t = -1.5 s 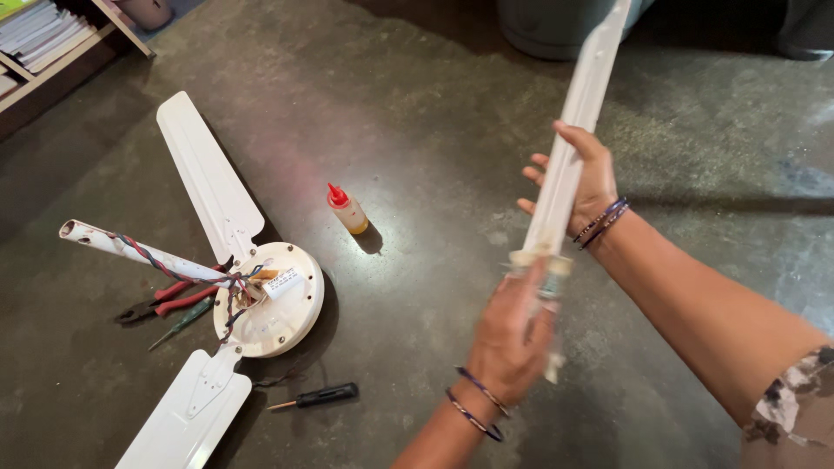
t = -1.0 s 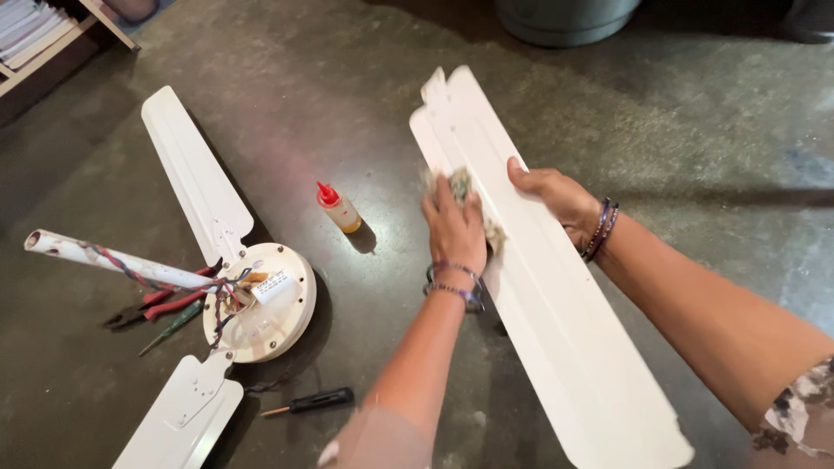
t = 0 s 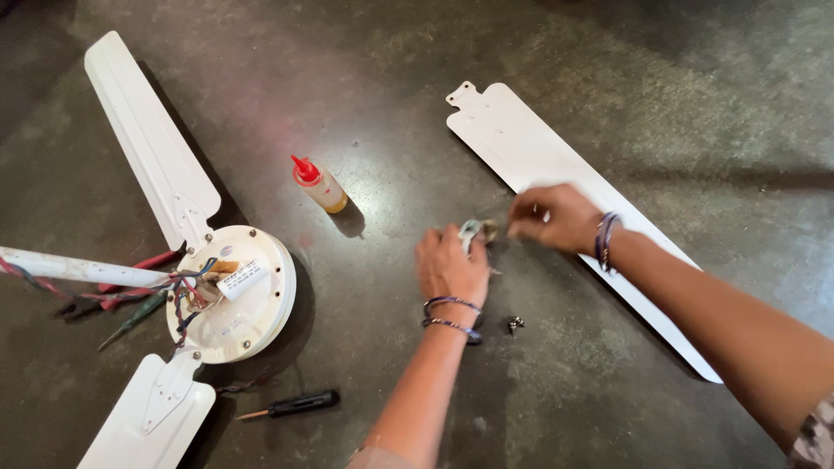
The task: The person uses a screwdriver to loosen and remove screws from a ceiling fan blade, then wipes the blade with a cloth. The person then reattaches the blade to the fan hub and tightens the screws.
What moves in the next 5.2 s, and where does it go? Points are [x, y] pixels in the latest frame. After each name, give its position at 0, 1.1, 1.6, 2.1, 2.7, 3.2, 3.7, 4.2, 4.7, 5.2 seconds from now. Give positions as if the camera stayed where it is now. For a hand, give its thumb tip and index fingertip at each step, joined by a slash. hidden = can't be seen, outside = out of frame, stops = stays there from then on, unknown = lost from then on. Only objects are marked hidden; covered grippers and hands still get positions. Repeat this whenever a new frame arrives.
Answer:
stained cleaning cloth: [474, 234] [452, 321] stops
white ceiling fan with downrod: [231, 294] [231, 294] [242, 284] [252, 282] [270, 275] [302, 261] [298, 268] [291, 273] [276, 284] [282, 286]
oil bottle with red cap: [321, 186] [321, 186] [321, 186] [321, 186] [321, 186] [321, 186] [321, 186] [321, 186] [325, 170] [318, 151]
left hand: [480, 237]/[462, 238] [378, 322]/[383, 289] [235, 334]/[229, 323] [201, 256]/[166, 240] [212, 244]/[199, 227] [247, 296]/[231, 276] [228, 288]/[229, 271] [214, 283]/[217, 260] [201, 290]/[211, 257] [209, 278]/[220, 250]
right hand: [513, 233]/[514, 215] [465, 297]/[465, 281] [328, 295]/[331, 281] [275, 263]/[277, 223] [301, 271]/[304, 256] [330, 248]/[337, 223] [314, 272]/[337, 245] [344, 182]/[381, 141] [332, 173]/[352, 137] [313, 151]/[332, 126]

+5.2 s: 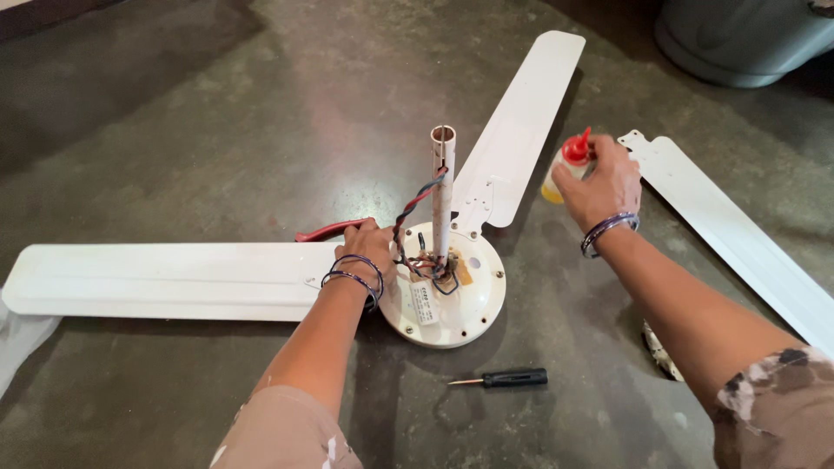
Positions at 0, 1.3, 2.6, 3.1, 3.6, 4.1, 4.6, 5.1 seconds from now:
white ceiling fan with downrod: [440, 284] [433, 288] [426, 287] [424, 291] [419, 281] [424, 285] stops
oil bottle with red cap: [567, 168] [450, 196] stops
black-handled screwdriver: [502, 379] [502, 379] [502, 379] [510, 396] [500, 362] [512, 267] [499, 265] [496, 267]
left hand: [392, 262]/[400, 238] [387, 250]/[362, 203] [373, 258]/[376, 241] [379, 263]/[395, 239] [410, 290]/[402, 218] [434, 296]/[410, 238] stops
right hand: [557, 167]/[583, 150] [490, 232]/[496, 223] [526, 327]/[522, 299] [514, 399]/[501, 378] [516, 383]/[513, 361] [515, 274]/[506, 253] [500, 267]/[496, 258] [498, 271]/[500, 260]

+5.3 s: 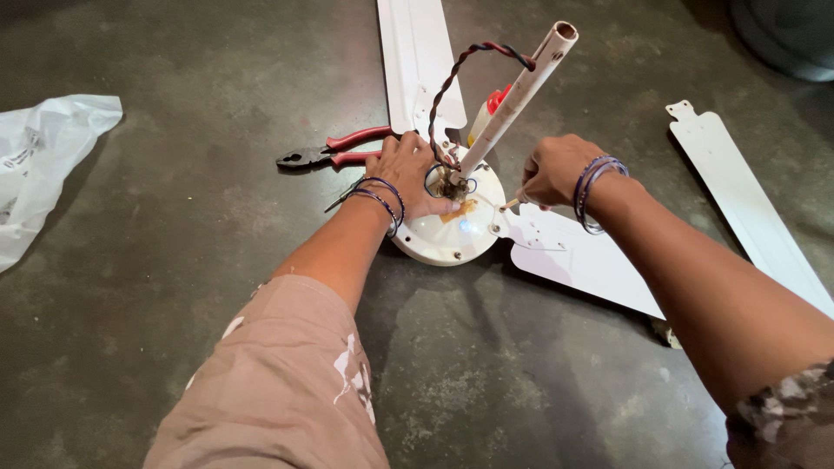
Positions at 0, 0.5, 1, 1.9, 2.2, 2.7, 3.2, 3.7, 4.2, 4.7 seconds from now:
right hand: [530, 198]/[531, 195] [525, 188]/[542, 198] [535, 187]/[541, 213] [523, 198]/[544, 185] [524, 190]/[544, 181] [517, 199]/[539, 189] [524, 202]/[544, 190] [513, 204]/[537, 199] [514, 199]/[535, 205] [516, 198]/[534, 210]

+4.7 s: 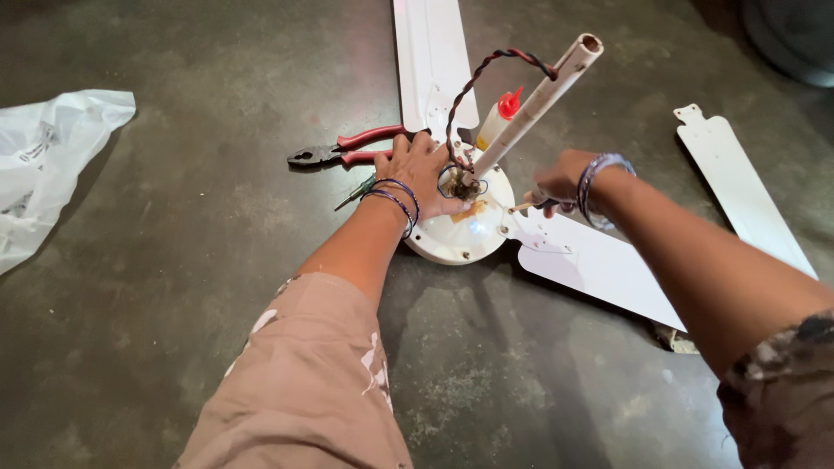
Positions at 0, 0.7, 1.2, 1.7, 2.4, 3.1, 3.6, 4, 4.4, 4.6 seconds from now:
black-handled screwdriver: [540, 202] [539, 197] [527, 201] [533, 181] [535, 195] [533, 199] [534, 199] [528, 200] stops
right hand: [526, 199]/[544, 212] [545, 200]/[545, 192] [529, 203]/[547, 194] [523, 185]/[535, 191] [539, 197]/[550, 193] [531, 206]/[547, 198] [541, 202]/[547, 195] [538, 197]/[549, 192] [531, 203]/[537, 190] [525, 201]/[541, 183]

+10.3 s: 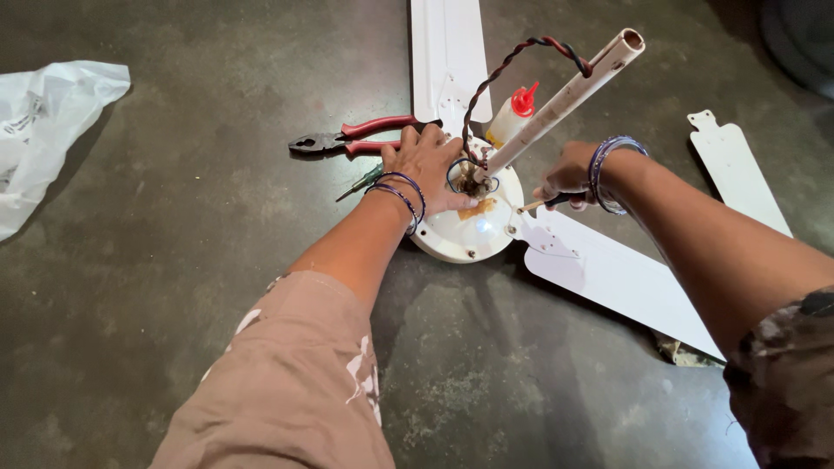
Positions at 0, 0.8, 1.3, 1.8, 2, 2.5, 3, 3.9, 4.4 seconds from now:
right hand: [536, 197]/[554, 205] [561, 203]/[572, 200] [556, 217]/[566, 205] [533, 212]/[552, 194] [534, 209]/[552, 193] [528, 208]/[551, 204] [532, 205]/[551, 209] [540, 214]/[559, 201] [559, 203]/[560, 193]

